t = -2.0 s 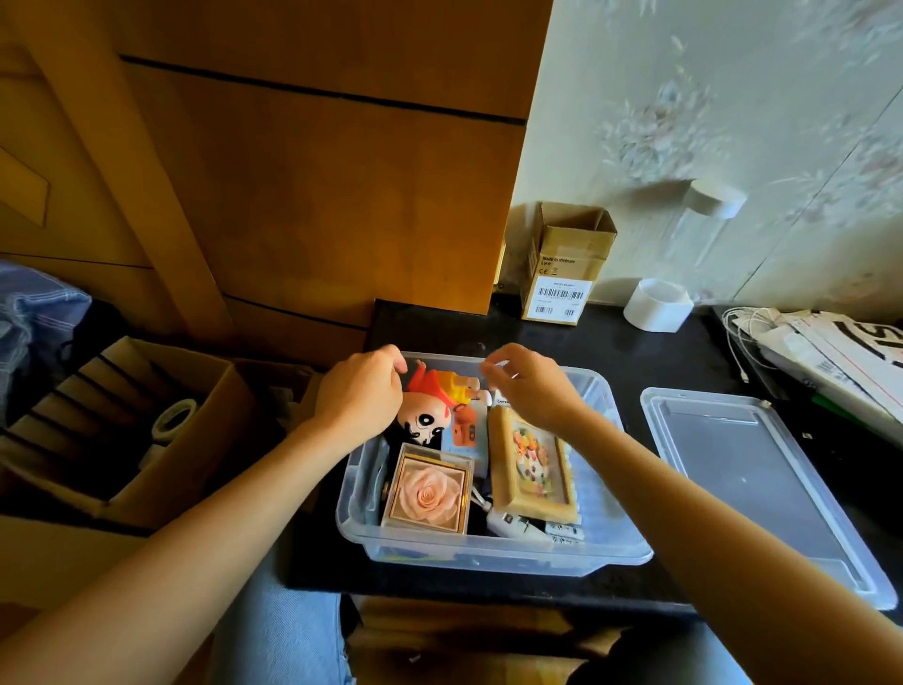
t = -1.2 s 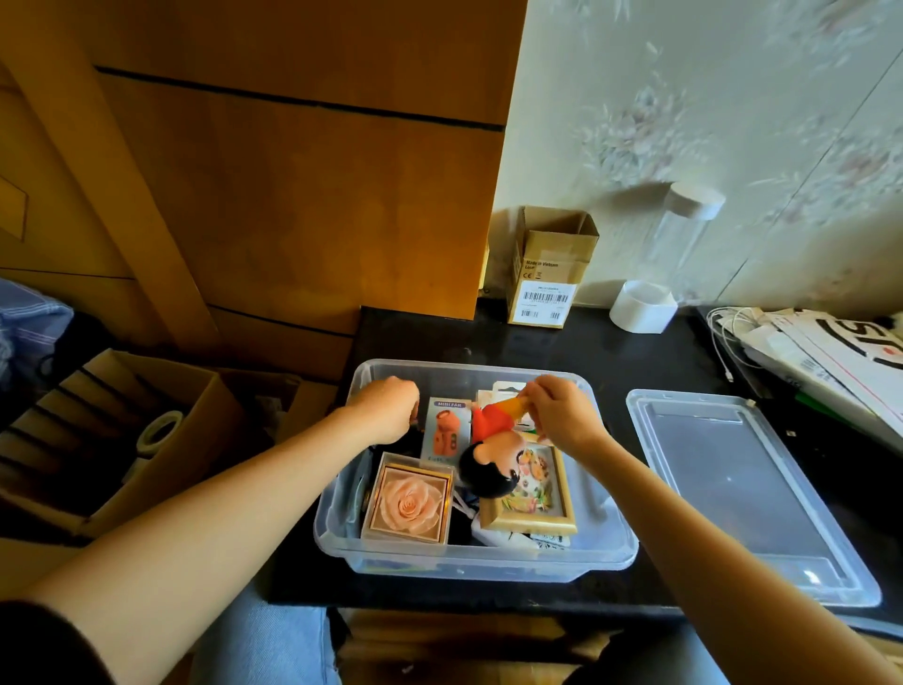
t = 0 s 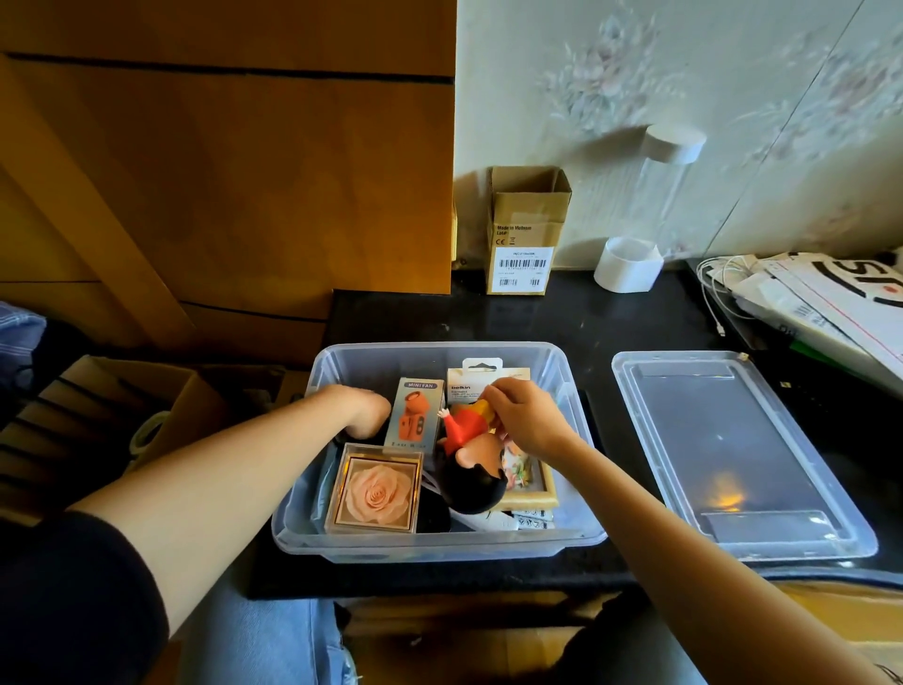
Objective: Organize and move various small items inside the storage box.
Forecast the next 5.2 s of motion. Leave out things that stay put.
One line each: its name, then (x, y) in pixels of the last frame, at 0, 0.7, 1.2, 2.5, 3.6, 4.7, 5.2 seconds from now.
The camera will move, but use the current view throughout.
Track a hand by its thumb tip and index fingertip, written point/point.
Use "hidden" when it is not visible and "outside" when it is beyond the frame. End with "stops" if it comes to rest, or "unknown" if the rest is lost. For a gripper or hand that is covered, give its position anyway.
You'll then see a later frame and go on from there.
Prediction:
cartoon boy figurine in red shirt: (470, 449) (464, 469) (459, 437) (350, 425) stops
wooden picture frame: (519, 472) (519, 472) (519, 472) (501, 461) (428, 374) (393, 393) (391, 396)
left hand: (367, 432)/(370, 434) (368, 418)/(383, 407) (374, 374)/(380, 381) (475, 412)/(469, 421) (422, 321)/(395, 336) (377, 346)/(362, 361) (374, 349)/(357, 365)
right hand: (487, 384)/(482, 404) (477, 396)/(474, 419) (506, 369)/(491, 389) (519, 426)/(521, 423) (544, 418)/(533, 388) (533, 431)/(527, 414) (532, 429)/(529, 422)

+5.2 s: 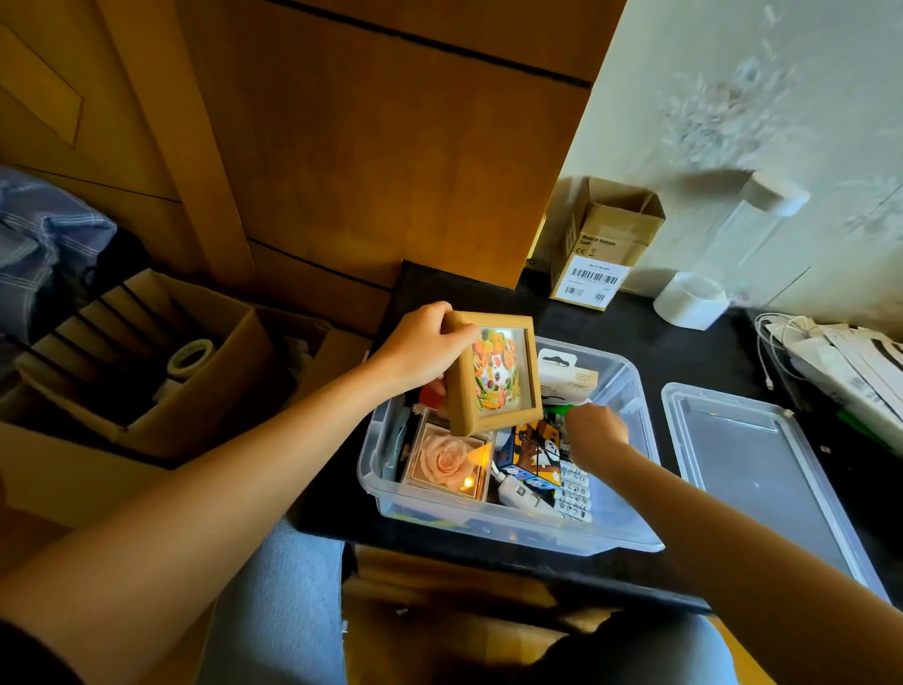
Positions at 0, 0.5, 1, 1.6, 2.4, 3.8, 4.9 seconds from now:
wooden picture frame: (494, 371) (474, 362) (482, 372) (476, 329) (479, 364) (552, 444) (556, 497)
orange panda puzzle cube: (532, 453) (532, 453) (525, 447) (488, 455) (442, 445) stops
left hand: (476, 324)/(460, 336) (438, 318)/(426, 314) (448, 325)/(441, 320) (426, 282)/(429, 278) (431, 325)/(437, 317) (585, 404)/(588, 386) (493, 342)/(500, 350)
right hand: (586, 435)/(582, 428) (578, 438)/(570, 412) (521, 481)/(540, 419) (485, 490)/(498, 409) (571, 445)/(566, 435) (582, 352)/(550, 377) (526, 398)/(528, 418)

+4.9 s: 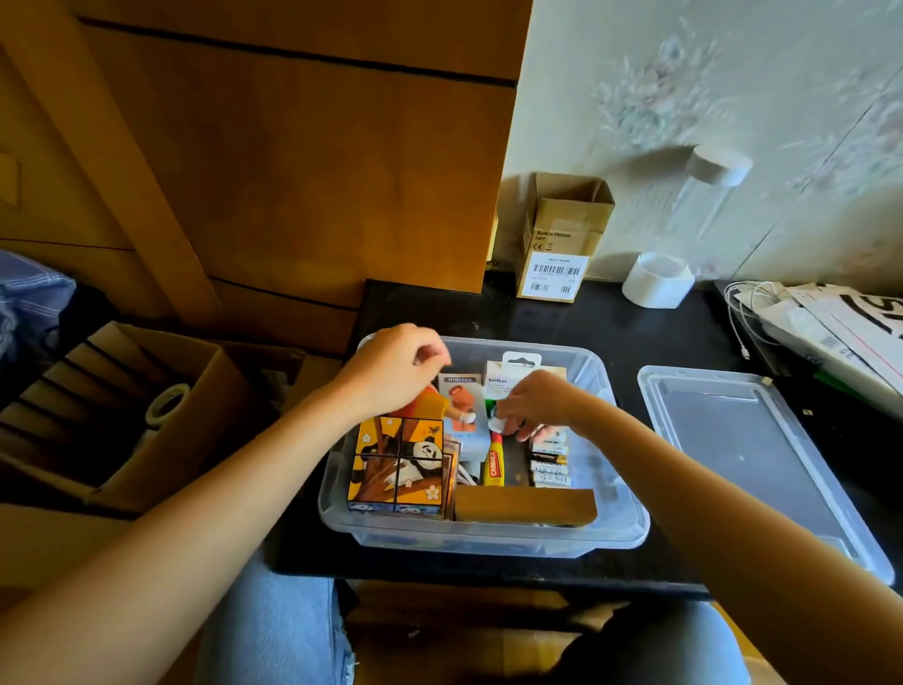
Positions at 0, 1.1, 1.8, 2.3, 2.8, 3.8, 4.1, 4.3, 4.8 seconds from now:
cartoon boy figurine in red shirt: (420, 404) (423, 395) (486, 350) (513, 369) (524, 366) (423, 410) (423, 410) (423, 410) (409, 404)
black battery: hidden hidden hidden hidden hidden (495, 363) (536, 391) hidden hidden
left hand: (446, 354)/(455, 361) (459, 418)/(438, 378) (430, 327)/(439, 342) (413, 405)/(416, 412) (414, 404)/(413, 405) (486, 348)/(491, 340) (527, 359)/(519, 356) (473, 349)/(472, 351) (417, 370)/(429, 375)
right hand: (493, 404)/(498, 425) (463, 403)/(486, 433) (484, 400)/(486, 399) (491, 414)/(499, 412) (493, 416)/(495, 409) (501, 371)/(495, 351) (533, 391)/(536, 382) (558, 424)/(553, 410) (556, 432)/(546, 422)

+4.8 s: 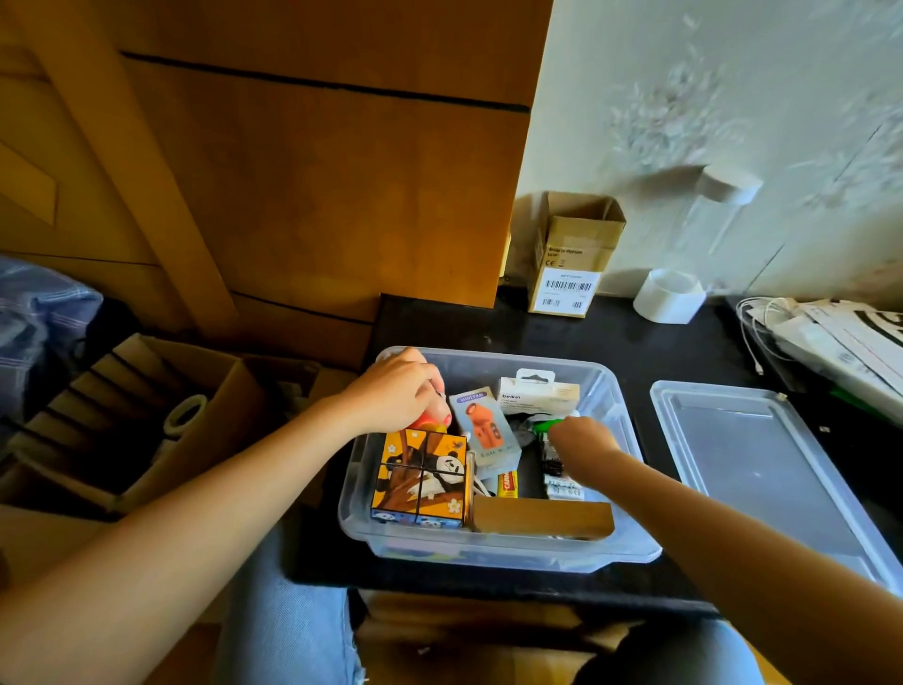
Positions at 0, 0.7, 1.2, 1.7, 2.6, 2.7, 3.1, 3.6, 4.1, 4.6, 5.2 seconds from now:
cartoon boy figurine in red shirt: (432, 415) (431, 416) (432, 412) (432, 410) (435, 418) (435, 419) (433, 416) (427, 443) stops
clear box with pink rose: (461, 494) (461, 494) (461, 494) (461, 494) (461, 494) (461, 494) (461, 494) (461, 494) (461, 494) (430, 489) (431, 474)
orange panda puzzle cube: (420, 477) (420, 477) (420, 477) (420, 477) (420, 477) (420, 477) (420, 477) (424, 477) (428, 423) (456, 410) (456, 410)
light blue carton with orange picture: (485, 431) (485, 431) (492, 430) (492, 425) (522, 389) (520, 394) (503, 430) (510, 441) (509, 444) stops
left hand: (433, 382)/(444, 388) (444, 414)/(443, 385) (460, 417)/(447, 385) (453, 407)/(449, 376) (432, 424)/(462, 415) (428, 428)/(460, 412) (445, 432)/(450, 403) (440, 453)/(421, 433) (435, 409)/(416, 411) (415, 368)/(420, 361) (385, 358)/(397, 355)
right hand: (569, 446)/(559, 435) (560, 452)/(555, 445) (490, 442)/(522, 439) (484, 460)/(500, 445) (540, 392)/(539, 397) (536, 397)/(537, 401) (508, 455)/(521, 432) (472, 430)/(493, 469) (482, 404)/(472, 477) (415, 448)/(466, 481) (422, 414)/(441, 464)

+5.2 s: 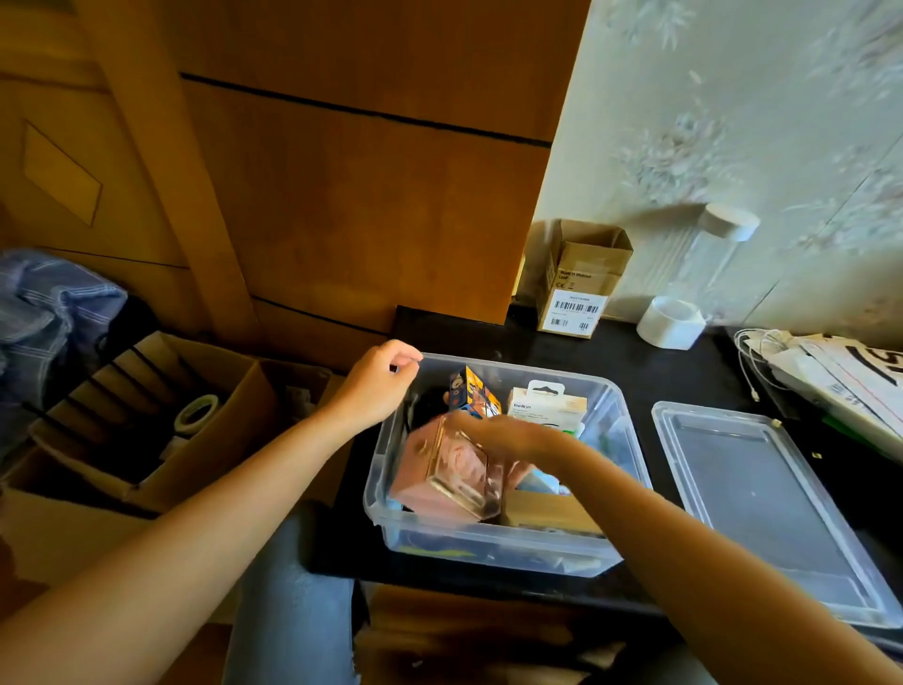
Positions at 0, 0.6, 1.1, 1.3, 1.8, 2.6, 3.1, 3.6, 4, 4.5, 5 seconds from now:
clear box with pink rose: (449, 470) (439, 383) stops
white battery: hidden (434, 506) (434, 506) (434, 506) (431, 513) (558, 451) hidden hidden hidden hidden hidden
left hand: (411, 360)/(421, 359) (428, 339)/(421, 330) (434, 354)/(415, 328) (415, 344)/(411, 334) (412, 360)/(409, 346) (410, 358)/(404, 345) stops
right hand: (444, 413)/(457, 463) (450, 339)/(463, 377) (459, 485)/(451, 484) (445, 507)/(427, 489) (440, 519)/(446, 502) (542, 463)/(560, 457) (563, 492)/(557, 466) (568, 464)/(563, 446) (553, 476)/(552, 453) (550, 484)/(554, 462) (500, 462)/(501, 456)

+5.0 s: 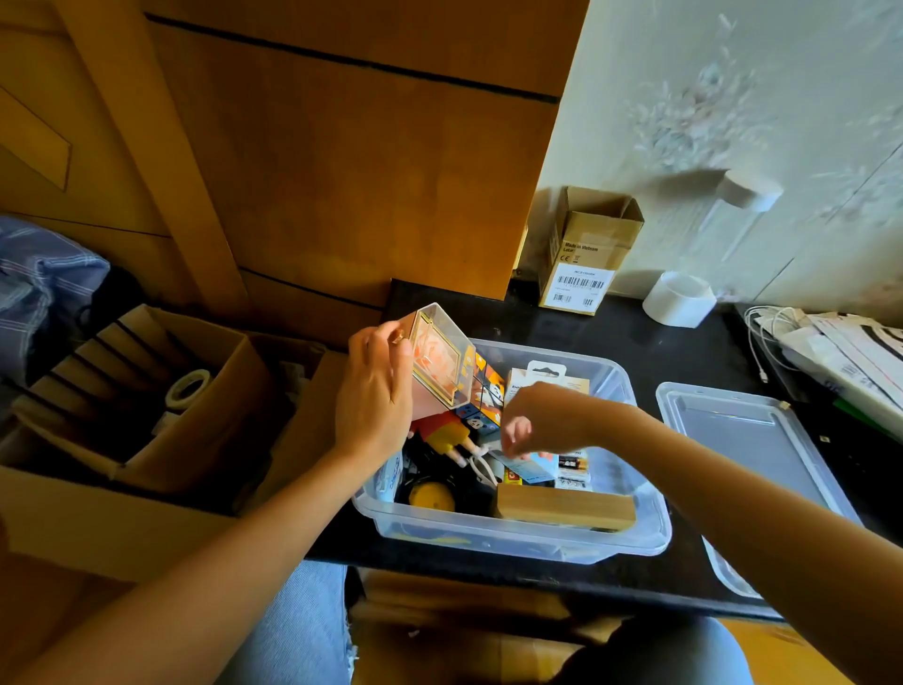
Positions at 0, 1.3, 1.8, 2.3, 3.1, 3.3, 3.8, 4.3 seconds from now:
left hand: (401, 340)/(394, 321) (427, 358)/(400, 318) (426, 360)/(398, 320) (438, 348)/(404, 312) (434, 345)/(398, 315) stops
right hand: (498, 449)/(499, 441) (416, 458)/(416, 456) unknown

